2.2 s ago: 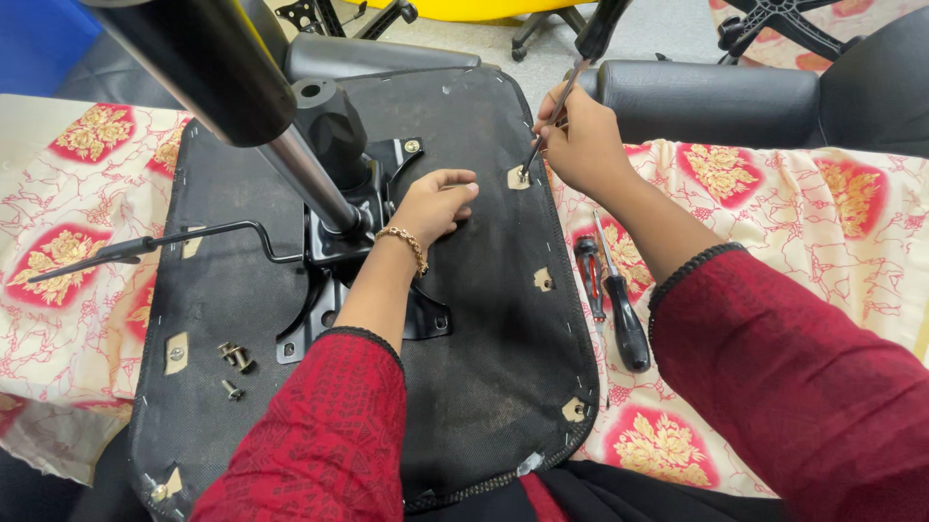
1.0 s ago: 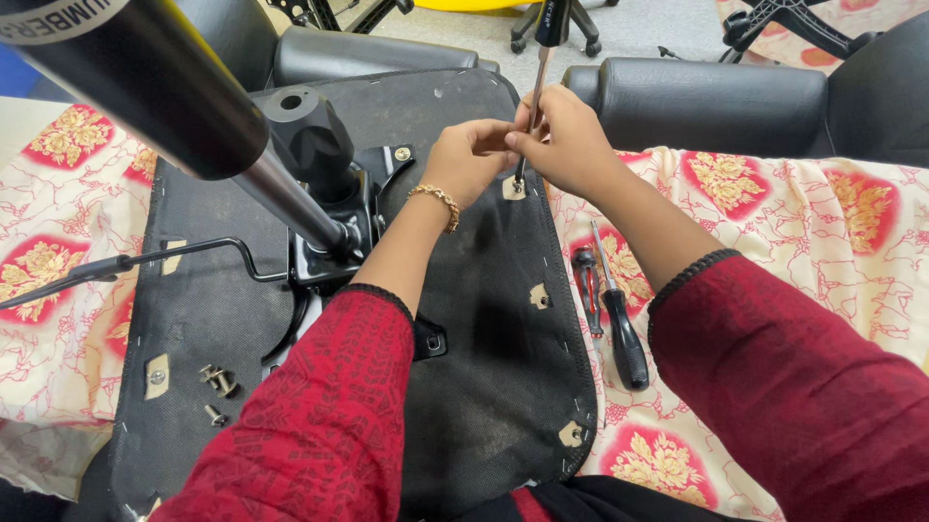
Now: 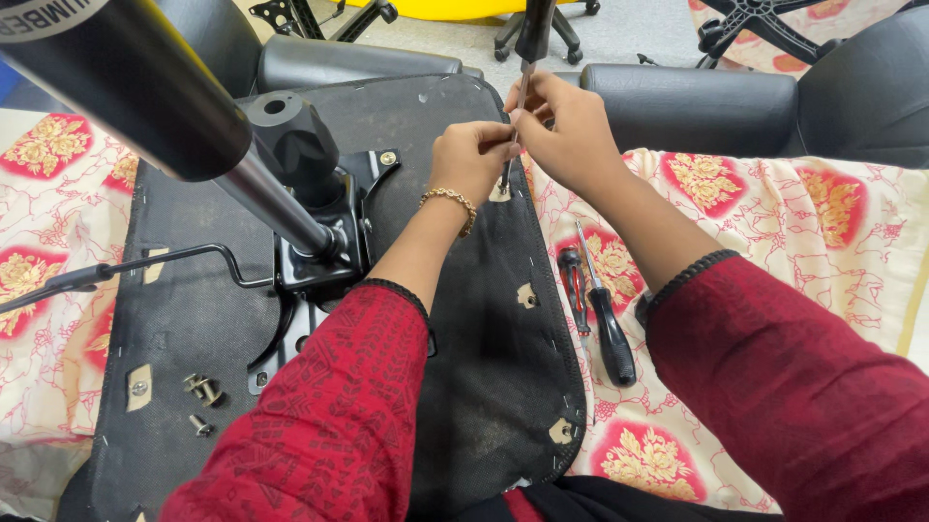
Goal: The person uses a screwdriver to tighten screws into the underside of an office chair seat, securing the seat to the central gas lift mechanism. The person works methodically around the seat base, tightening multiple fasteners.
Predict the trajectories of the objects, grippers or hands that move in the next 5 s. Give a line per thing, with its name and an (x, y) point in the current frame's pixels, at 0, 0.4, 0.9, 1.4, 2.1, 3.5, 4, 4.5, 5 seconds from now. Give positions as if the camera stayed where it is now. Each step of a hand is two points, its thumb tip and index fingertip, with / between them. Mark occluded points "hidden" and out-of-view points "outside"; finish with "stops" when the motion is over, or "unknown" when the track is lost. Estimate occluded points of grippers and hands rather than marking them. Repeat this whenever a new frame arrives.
large black-handled screwdriver: (528, 65) (533, 72) (546, 65) (537, 65) (544, 66) (579, 65) (577, 64) (592, 73) (543, 164)
metal screw: (502, 188) (502, 188) (502, 188) (502, 188) hidden (502, 184) (499, 181) (472, 183) (429, 258)
left hand: (518, 147)/(513, 130) (523, 158)/(510, 146) (510, 147)/(509, 131) (525, 145)/(514, 134) (525, 146)/(526, 128) (504, 192)/(503, 173) (505, 186)/(491, 184) (480, 191)/(480, 191) (423, 306)/(439, 293)
right hand: (518, 113)/(515, 99) (518, 102)/(521, 92) (516, 98)/(535, 79) (522, 98)/(515, 93) (525, 99)/(529, 88) (541, 113)/(548, 96) (538, 110)/(550, 90) (550, 117)/(560, 108) (512, 216)/(516, 211)

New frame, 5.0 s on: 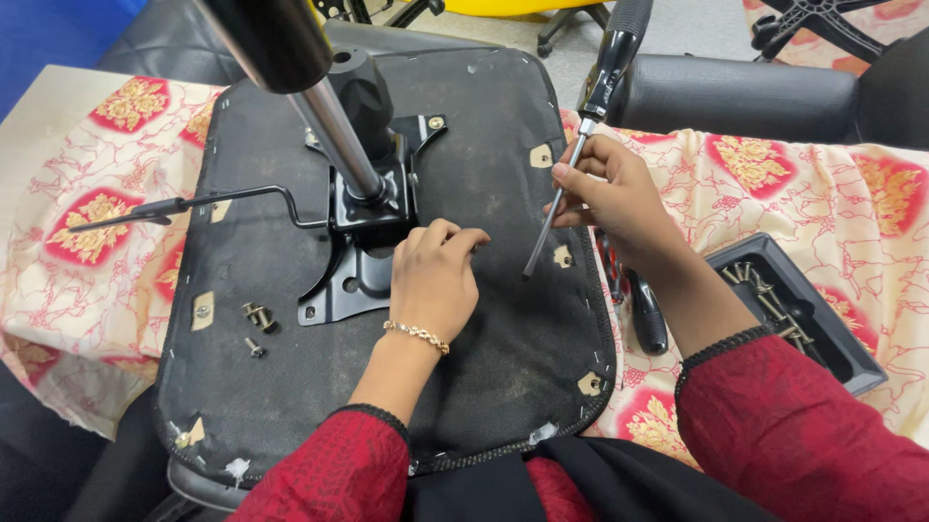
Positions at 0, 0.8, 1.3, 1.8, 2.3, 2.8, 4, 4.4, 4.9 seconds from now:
large black-handled screwdriver: (589, 120) (560, 164) (515, 188) (437, 207) (330, 250) (321, 262) (257, 256) (236, 233) (208, 233)
black office chair seat with gas lift: (385, 249) (385, 249) (385, 249) (385, 249) (391, 253) (387, 252) (340, 258) stops
metal screw: (472, 216) (387, 345) (376, 346) (366, 337) stops
left hand: (468, 251)/(483, 241) (382, 356)/(395, 339) (353, 347)/(365, 323) (231, 365)/(239, 349) (176, 358)/(137, 338) (189, 347)/(163, 340) (198, 335)/(173, 312) (193, 336)/(189, 320) (195, 336)/(189, 320)
right hand: (557, 170)/(559, 168) (522, 211)/(527, 206) (468, 239)/(473, 229) (392, 257)/(399, 242) (290, 306)/(295, 290) (281, 308)/(287, 297) (212, 286)/(221, 277) (197, 269)/(206, 261) (168, 280)/(184, 269)

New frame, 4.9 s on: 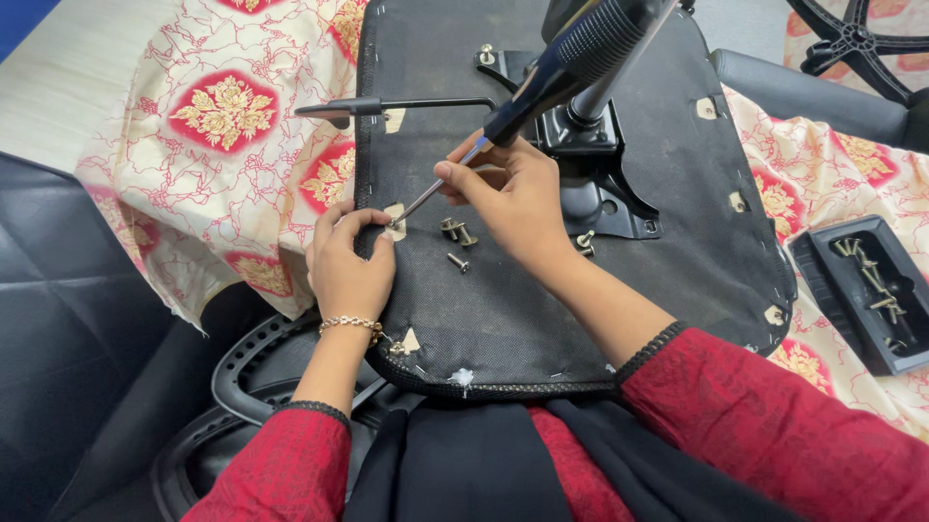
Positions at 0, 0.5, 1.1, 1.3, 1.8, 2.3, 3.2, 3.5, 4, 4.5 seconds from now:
large black-handled screwdriver: (501, 128) (495, 128) (444, 114) (437, 104) (426, 92) (428, 109) (394, 119) (413, 111) (412, 115) (396, 101)
left hand: (387, 240)/(382, 223) (389, 237)/(384, 222) (376, 226)/(372, 209) (355, 146)/(352, 111) (427, 112)/(436, 63) (419, 155)/(431, 103) (392, 190)/(388, 174) (403, 196)/(404, 162) (406, 193)/(402, 172) (403, 180)/(395, 173)
right hand: (445, 169)/(453, 161) (440, 165)/(452, 164) (405, 165)/(422, 144) (398, 158)/(418, 142) (397, 167)/(411, 151) (404, 166)/(403, 147) (383, 183)/(387, 162) (404, 173)/(403, 140) (387, 165)/(394, 156) (397, 161)/(384, 143)

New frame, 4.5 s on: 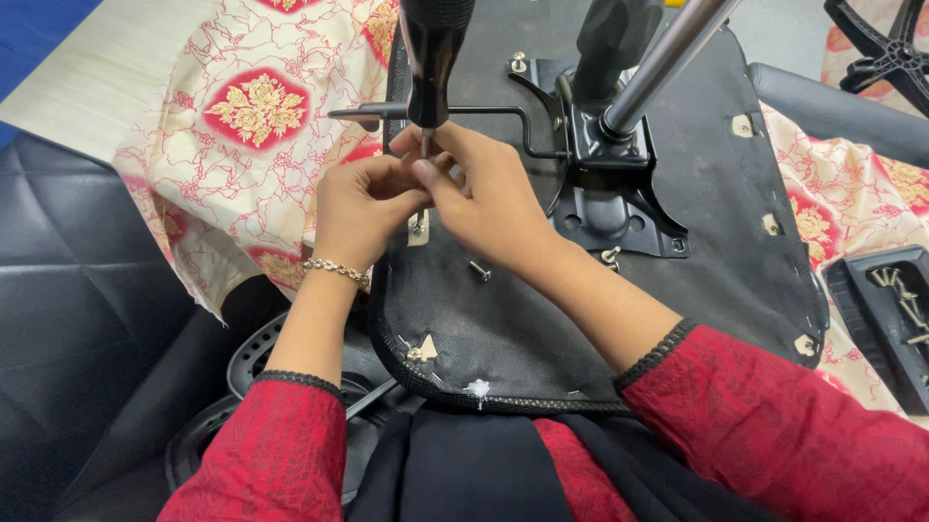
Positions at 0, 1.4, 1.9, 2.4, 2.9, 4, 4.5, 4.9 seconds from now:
large black-handled screwdriver: (428, 110) (437, 127) (421, 115) (430, 110) (448, 119) (428, 113) (421, 113) (420, 111)
left hand: (430, 188)/(421, 181) (434, 193)/(413, 189) (420, 194)/(420, 185) (435, 197)/(425, 169) (436, 195)/(423, 188) (420, 184)/(424, 168) (427, 174)/(432, 156) (424, 165)/(414, 165)
right hand: (426, 170)/(415, 152) (414, 168)/(415, 150) (421, 162)/(409, 140) (427, 161)/(424, 135) (422, 165)/(430, 132) (425, 156)/(414, 131) (421, 161)/(426, 123) (416, 157)/(413, 135)

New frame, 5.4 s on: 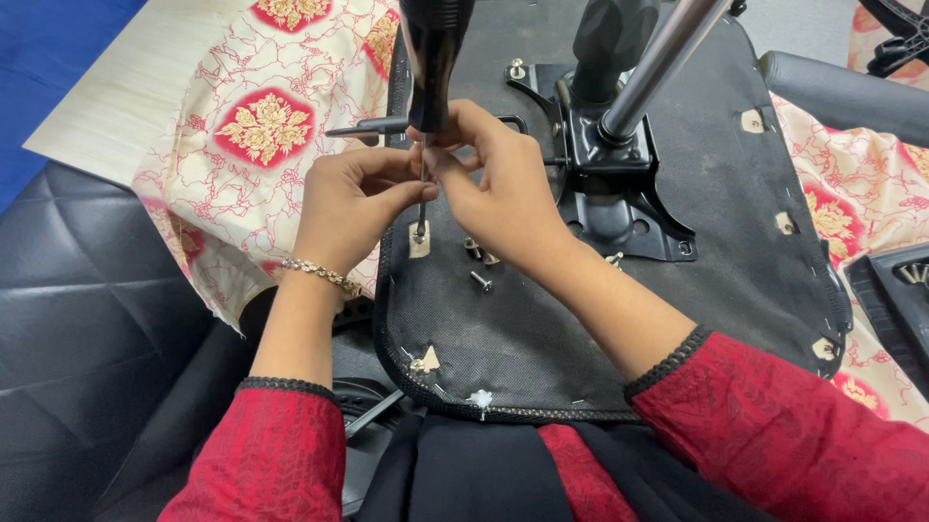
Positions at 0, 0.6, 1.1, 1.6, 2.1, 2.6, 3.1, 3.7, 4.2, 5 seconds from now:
large black-handled screwdriver: (428, 115) (435, 115) (442, 118) (413, 120) (453, 110) (437, 111) (452, 110) (426, 122) (454, 108) (459, 124)
left hand: (426, 189)/(426, 162) (429, 194)/(420, 179) (430, 188)/(437, 163) (428, 191)/(413, 177) (433, 192)/(425, 180) (431, 199)/(427, 185) (440, 202)/(443, 186) (427, 199)/(426, 195) (436, 197)/(434, 183) (424, 253)/(430, 225)
right hand: (432, 155)/(418, 130) (427, 153)/(437, 139) (426, 156)/(422, 132) (420, 159)/(412, 139) (433, 156)/(429, 145) (421, 158)/(409, 140) (434, 154)/(439, 131) (415, 162)/(413, 137) (433, 149)/(424, 125) (435, 174)/(426, 144)

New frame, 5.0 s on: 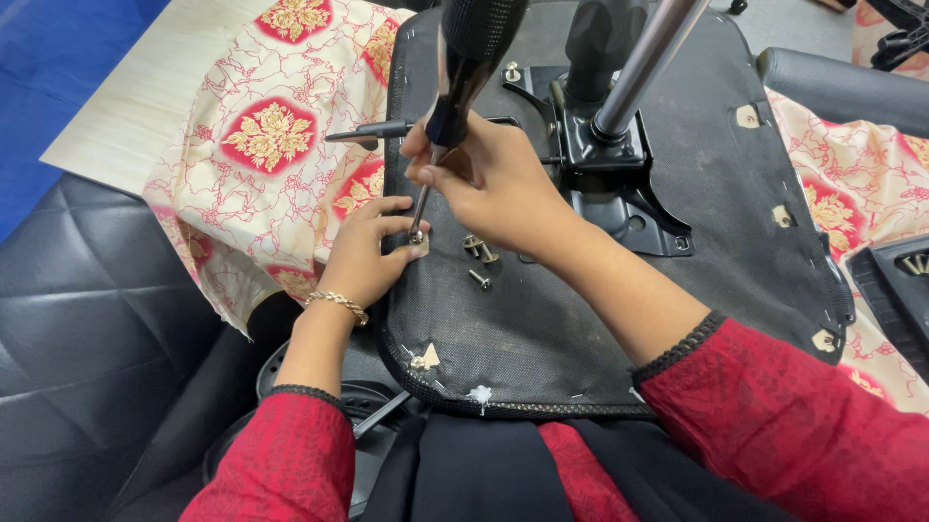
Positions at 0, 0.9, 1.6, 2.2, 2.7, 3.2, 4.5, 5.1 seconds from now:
large black-handled screwdriver: (447, 123) (468, 126) (509, 121) (560, 147) (601, 162) (647, 158) (578, 121) (564, 57)
black office chair seat with gas lift: (599, 191) (599, 191) (599, 191) (599, 203) (611, 209) (622, 206) (576, 201) (556, 188)
metal screw: (415, 236) (413, 229) (463, 255) (466, 272) stops
metal screw with washer: (473, 245) (473, 245) (473, 245) (473, 245) (473, 245) (500, 261) (509, 248) (505, 223)
left hand: (420, 254)/(425, 226) (425, 235)/(411, 228) (466, 266)/(460, 248) (406, 246)/(361, 243) (425, 266)/(361, 257) (438, 271)/(369, 264) (451, 196)/(415, 148) (463, 112)/(465, 102)
right hand: (425, 174)/(415, 145) (435, 161)/(443, 141) (480, 155)/(486, 145) (524, 178)/(532, 168) (562, 188)/(568, 185) (609, 188)/(614, 183) (537, 141)/(546, 137) (525, 80)/(535, 77)

